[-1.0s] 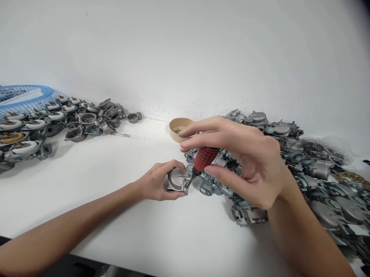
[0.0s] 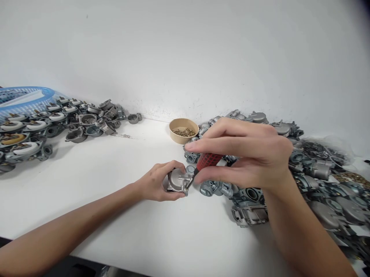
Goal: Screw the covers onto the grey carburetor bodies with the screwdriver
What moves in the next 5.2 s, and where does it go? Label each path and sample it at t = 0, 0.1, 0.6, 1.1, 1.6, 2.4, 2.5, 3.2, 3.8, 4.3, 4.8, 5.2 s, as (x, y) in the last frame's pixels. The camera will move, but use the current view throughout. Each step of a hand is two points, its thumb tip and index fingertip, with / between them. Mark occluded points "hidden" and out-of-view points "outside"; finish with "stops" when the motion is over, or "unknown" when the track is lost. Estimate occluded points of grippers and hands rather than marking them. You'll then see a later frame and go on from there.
red-handled screwdriver: (203, 163) (203, 165) (203, 164) (202, 161) (201, 162) (202, 154) (206, 150) (203, 161) (195, 165) (198, 162) (201, 163) (201, 164)
left hand: (185, 196)/(184, 173) (184, 196)/(185, 173) (184, 195)/(184, 172) (184, 196)/(184, 174) (185, 196)/(185, 173) (186, 194)/(185, 171) (186, 197)/(182, 170) (182, 200)/(183, 164) (182, 196)/(188, 172) (179, 192)/(183, 171) stops
right hand: (198, 179)/(193, 160) (203, 172)/(192, 152) (206, 172)/(184, 147) (201, 168)/(186, 146) (198, 179)/(190, 154) (200, 164)/(191, 140) (204, 158)/(195, 133) (198, 172)/(197, 148) (201, 168)/(179, 146) (198, 173)/(190, 153) (203, 168)/(189, 152) (202, 168)/(188, 151)

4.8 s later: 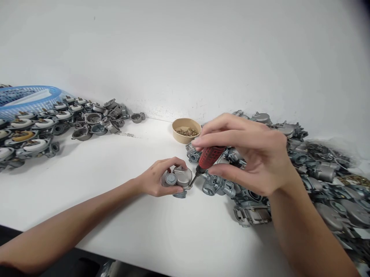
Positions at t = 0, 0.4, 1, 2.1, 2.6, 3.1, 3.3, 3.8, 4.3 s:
red-handled screwdriver: (206, 161) (206, 161) (205, 159) (207, 151) (205, 147) (181, 214) (155, 233) (186, 212) (178, 216)
right hand: (208, 166)/(195, 150) (207, 166)/(194, 149) (204, 172)/(195, 152) (204, 157)/(199, 138) (201, 155)/(192, 133) (184, 215)/(156, 202) (171, 231)/(143, 224) (168, 218)/(153, 211) (184, 195)/(174, 163)

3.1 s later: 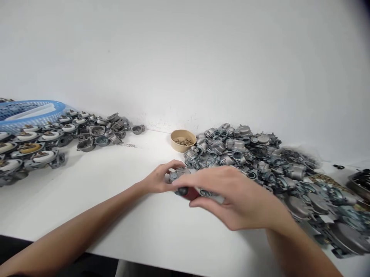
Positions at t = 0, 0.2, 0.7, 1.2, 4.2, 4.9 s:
red-handled screwdriver: (191, 193) (166, 223) (188, 210) (184, 210) stops
right hand: (191, 199)/(173, 188) (177, 222)/(155, 217) (172, 217)/(159, 212) (185, 195)/(177, 168) (231, 215)/(225, 213) (155, 243)/(166, 241)

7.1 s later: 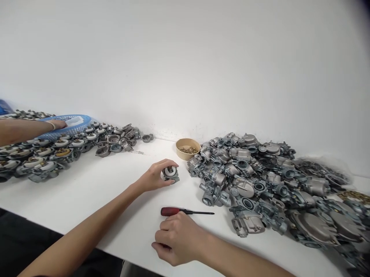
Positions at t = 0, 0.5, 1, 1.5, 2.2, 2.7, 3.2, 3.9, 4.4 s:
grey metal carburetor cover: hidden hidden hidden hidden (141, 146) (172, 164) (176, 171) (175, 165) (178, 168)
left hand: (174, 180)/(178, 167) (167, 168)/(170, 165) (167, 170)/(168, 165) (132, 147)/(125, 135) (147, 151)/(141, 139) (167, 173)/(186, 156) (170, 176)/(194, 163) (173, 174)/(189, 160) (178, 170)/(180, 162)

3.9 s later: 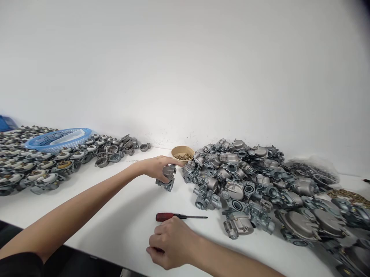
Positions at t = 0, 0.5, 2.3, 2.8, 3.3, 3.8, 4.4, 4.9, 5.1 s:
grey carburetor body with white float: (167, 182) (170, 183) (173, 189) stops
grey metal carburetor cover: (168, 172) (172, 174) (170, 184) stops
small brass screw: hidden hidden hidden hidden hidden (164, 165) (166, 174) (164, 178) (165, 179)
small brass screw: hidden hidden hidden hidden hidden hidden (171, 178) (177, 182) (177, 183)
left hand: (166, 180)/(181, 166) (172, 176)/(173, 168) (177, 195)/(174, 173) (166, 176)/(167, 167) (164, 173)/(167, 169) (162, 172)/(163, 164) (166, 174)/(168, 175) (164, 176)/(166, 177) (164, 180)/(167, 178)
right hand: (151, 251)/(159, 249) (151, 251)/(158, 248) (179, 154)/(181, 152) (181, 155)/(184, 152) (180, 153)/(182, 152) (166, 165)/(168, 166) (176, 176)/(172, 180) (180, 181)/(178, 185) (181, 182)/(178, 186)

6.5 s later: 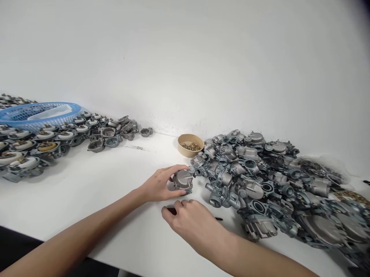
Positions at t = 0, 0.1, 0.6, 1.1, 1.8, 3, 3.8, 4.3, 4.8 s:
red-handled screwdriver: (173, 210) (174, 216) (243, 180) (242, 181) (232, 182) (184, 222) (241, 184) (234, 179) (222, 180)
grey carburetor body with white float: (182, 182) (182, 183) (195, 206) (195, 206) (194, 206) hidden hidden (195, 206) (196, 206)
grey metal carburetor cover: (183, 178) (183, 179) (198, 204) (197, 204) (197, 204) hidden hidden (197, 204) (197, 204)
left hand: (185, 192)/(190, 169) (183, 191)/(192, 171) (200, 215)/(209, 197) stops
right hand: (190, 225)/(173, 218) (190, 225)/(171, 223) (242, 191)/(240, 167) (243, 191)/(249, 173) (234, 190)/(231, 171) (200, 235)/(191, 224) (244, 201)/(230, 167) (236, 193)/(239, 164) (225, 190)/(224, 164)

